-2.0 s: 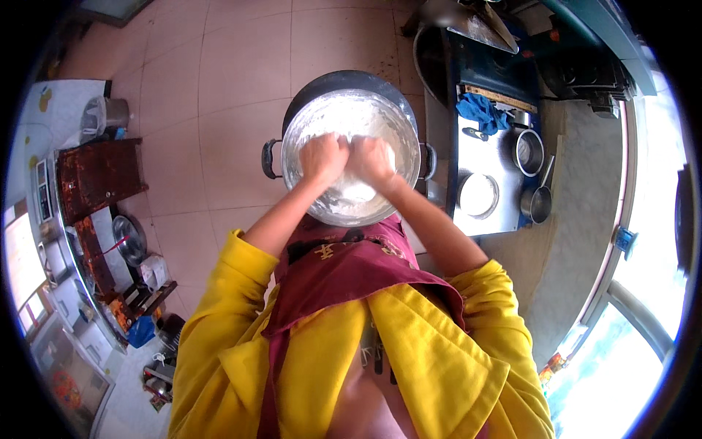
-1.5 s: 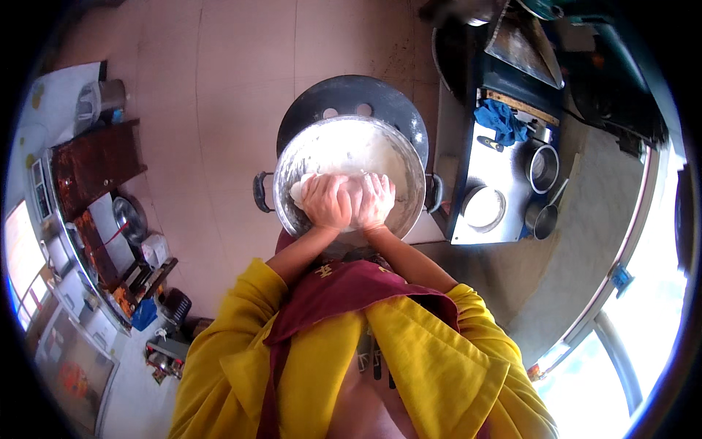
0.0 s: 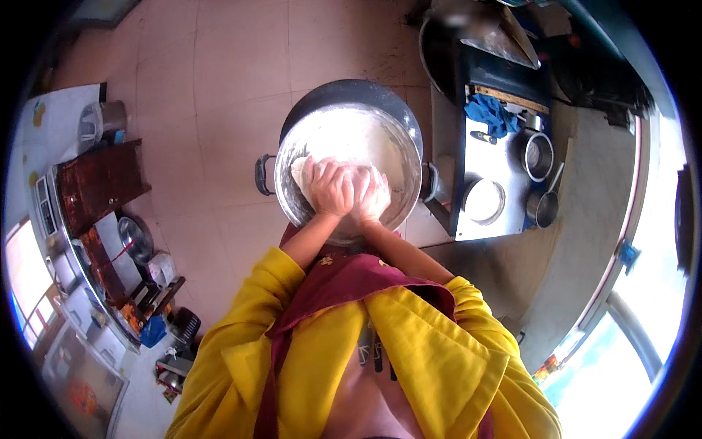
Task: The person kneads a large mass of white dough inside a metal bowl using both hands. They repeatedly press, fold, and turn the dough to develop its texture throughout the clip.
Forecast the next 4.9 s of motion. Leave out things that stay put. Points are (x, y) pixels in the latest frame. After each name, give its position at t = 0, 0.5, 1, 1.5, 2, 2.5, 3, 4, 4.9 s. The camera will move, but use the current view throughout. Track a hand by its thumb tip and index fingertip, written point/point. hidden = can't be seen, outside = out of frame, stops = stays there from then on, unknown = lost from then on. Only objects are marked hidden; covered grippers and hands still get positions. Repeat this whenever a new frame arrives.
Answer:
white dough: (340, 187) (336, 169) (352, 161) (353, 160) (350, 177) (344, 160) (348, 162) (347, 176) (348, 185)
left hand: (349, 176)/(348, 170) (360, 153)/(355, 154) (331, 126)/(322, 116) (313, 116)/(327, 136) (342, 169)/(339, 160) (322, 132)/(326, 140) (321, 117)/(327, 132) (331, 156)/(330, 160) (339, 166)/(335, 166)
right hand: (358, 174)/(358, 173) (355, 162)/(364, 168) (379, 136)/(375, 141) (335, 136)/(340, 118) (343, 172)/(343, 163) (339, 133)/(348, 130) (340, 118)/(347, 119) (346, 153)/(348, 151) (346, 169)/(351, 164)

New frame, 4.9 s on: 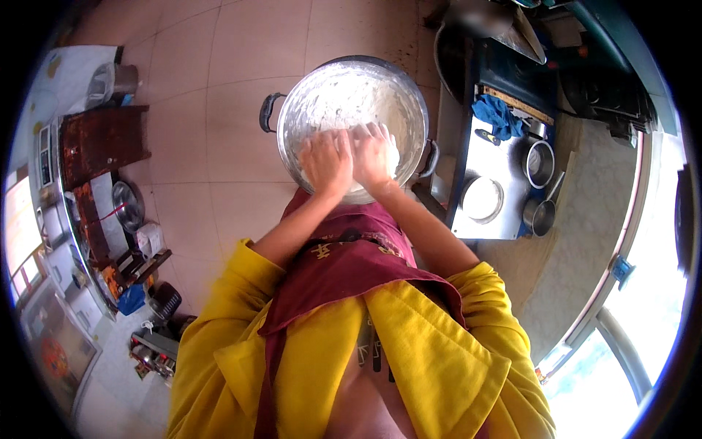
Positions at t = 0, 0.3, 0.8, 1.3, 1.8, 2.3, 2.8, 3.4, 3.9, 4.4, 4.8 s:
white dough: (351, 156) (350, 159) (348, 147) (347, 143) (354, 137) (351, 142) (367, 143) (349, 153) (361, 137) (366, 130) (370, 147)
left hand: (345, 134)/(340, 136) (350, 141)/(352, 136) (347, 120)/(346, 118) (344, 102)/(341, 109) (345, 93)/(341, 104) (335, 182)/(328, 145) (316, 185)/(335, 158) (335, 193)/(333, 184) (334, 199)/(348, 173) (344, 201)/(363, 165) (346, 198)/(361, 168)
right hand: (351, 140)/(356, 137) (359, 139)/(365, 141) (354, 115)/(358, 116) (354, 99)/(358, 113) (377, 93)/(380, 98) (372, 104)/(376, 103) (369, 110)/(376, 110) (342, 133)/(351, 128) (350, 106)/(359, 107) (353, 88)/(362, 93) (341, 121)/(361, 124)

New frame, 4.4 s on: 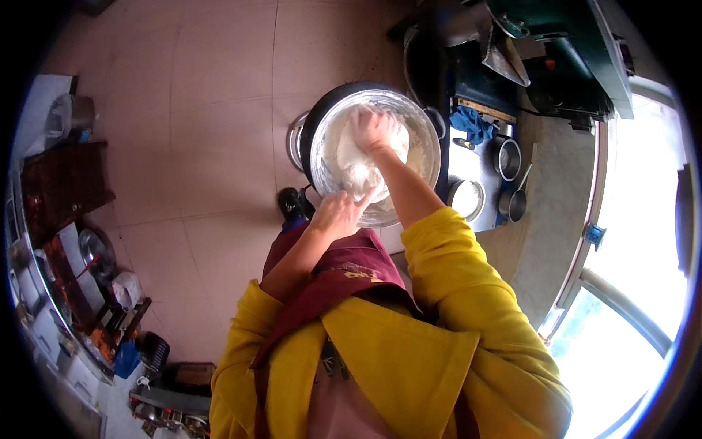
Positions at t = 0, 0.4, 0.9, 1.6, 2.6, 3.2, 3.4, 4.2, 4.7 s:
white dough: (369, 151) (378, 168) (372, 161) (366, 144) (372, 172) (367, 166) (366, 165) (371, 179) (367, 176)
left hand: (356, 222)/(372, 185) (358, 219)/(369, 189) (346, 228)/(364, 195) (358, 215)/(366, 184) (365, 160)/(364, 157) (355, 145)/(352, 150) (351, 138)/(348, 145) (361, 169)/(360, 165) (358, 160)/(356, 157)
right hand: (354, 111)/(359, 116) (351, 146)/(364, 146) (352, 141)/(353, 140) (341, 111)/(346, 122) (377, 158)/(378, 159) (367, 141)/(368, 139) (366, 136)/(366, 131) (372, 167)/(374, 165) (369, 163)/(367, 155)

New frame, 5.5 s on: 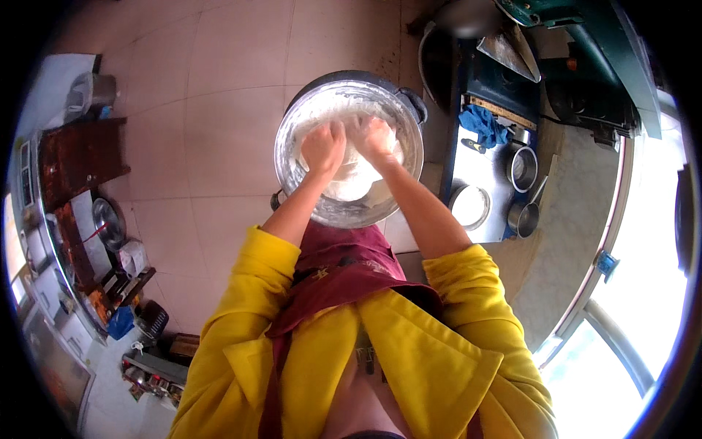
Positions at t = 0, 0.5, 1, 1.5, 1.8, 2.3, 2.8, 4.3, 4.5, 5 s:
white dough: (351, 162) (355, 183) (349, 172) (349, 166) (355, 169) (353, 183) (349, 169) (355, 157) (357, 164) (362, 152)
left hand: (337, 122)/(334, 136) (345, 167)/(344, 164) (339, 152)/(342, 155) (336, 123)/(333, 134) (341, 138)/(337, 151) (351, 169)/(349, 164) (339, 148)/(339, 155) (308, 167)/(308, 148) (320, 171)/(326, 162) (327, 182)/(338, 172)
right hand: (353, 119)/(358, 127) (353, 169)/(356, 171) (351, 154)/(355, 152) (352, 123)/(356, 133) (344, 139)/(351, 147) (356, 165)/(362, 167) (348, 139)/(353, 137) (356, 137)/(370, 126) (354, 137)/(374, 138) (360, 111)/(376, 108)

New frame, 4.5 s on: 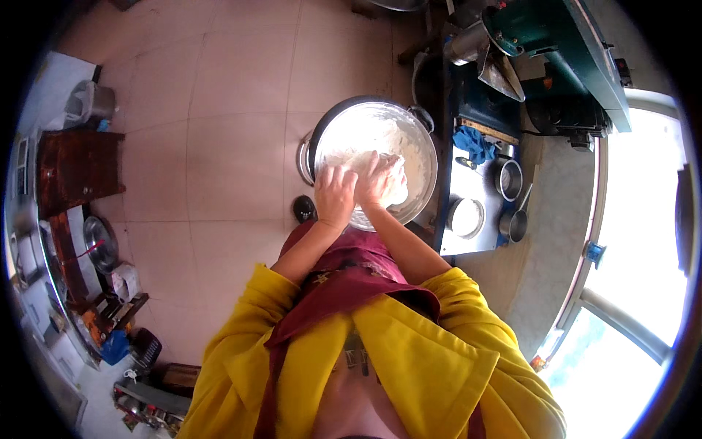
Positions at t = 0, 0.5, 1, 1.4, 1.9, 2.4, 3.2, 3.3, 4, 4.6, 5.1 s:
white dough: (375, 180) (379, 169) (384, 161) (380, 167) (384, 173) (385, 157) (390, 186) (387, 185) (380, 160) (391, 180) (381, 187)
left hand: (346, 185)/(352, 177) (351, 195)/(361, 186) (358, 201)/(370, 185) (362, 199)/(369, 190) (357, 207)/(357, 203) (363, 198)/(372, 183) (360, 205)/(354, 200) (359, 209)/(355, 204) (363, 206)/(371, 187) (357, 187)/(358, 189) (371, 172)/(367, 178)
right hand: (374, 155)/(389, 157) (377, 133)/(389, 131) (374, 124)/(387, 116) (368, 132)/(378, 137) (376, 157)/(384, 155) (376, 120)/(380, 119) (369, 173)/(374, 170) (367, 176)/(372, 170) (360, 128)/(364, 117) (368, 154)/(370, 156) (380, 163)/(383, 162)

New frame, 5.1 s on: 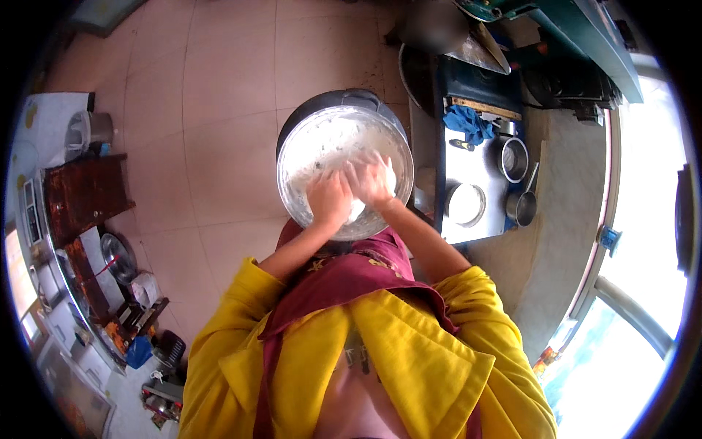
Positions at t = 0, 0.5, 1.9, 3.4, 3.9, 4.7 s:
white dough: (355, 187) (346, 181) (347, 191) (352, 197) (345, 189) (342, 167)
left hand: (342, 172)/(341, 177) (336, 164)/(339, 162) (334, 181)/(336, 177) (340, 182)/(337, 183) (334, 172)/(334, 174) (327, 167)/(320, 157)
right hand: (350, 161)/(355, 159) (346, 167)/(350, 162) (340, 183)/(345, 175) (343, 186)/(347, 179) (341, 171)/(346, 169) (359, 137)/(368, 124)

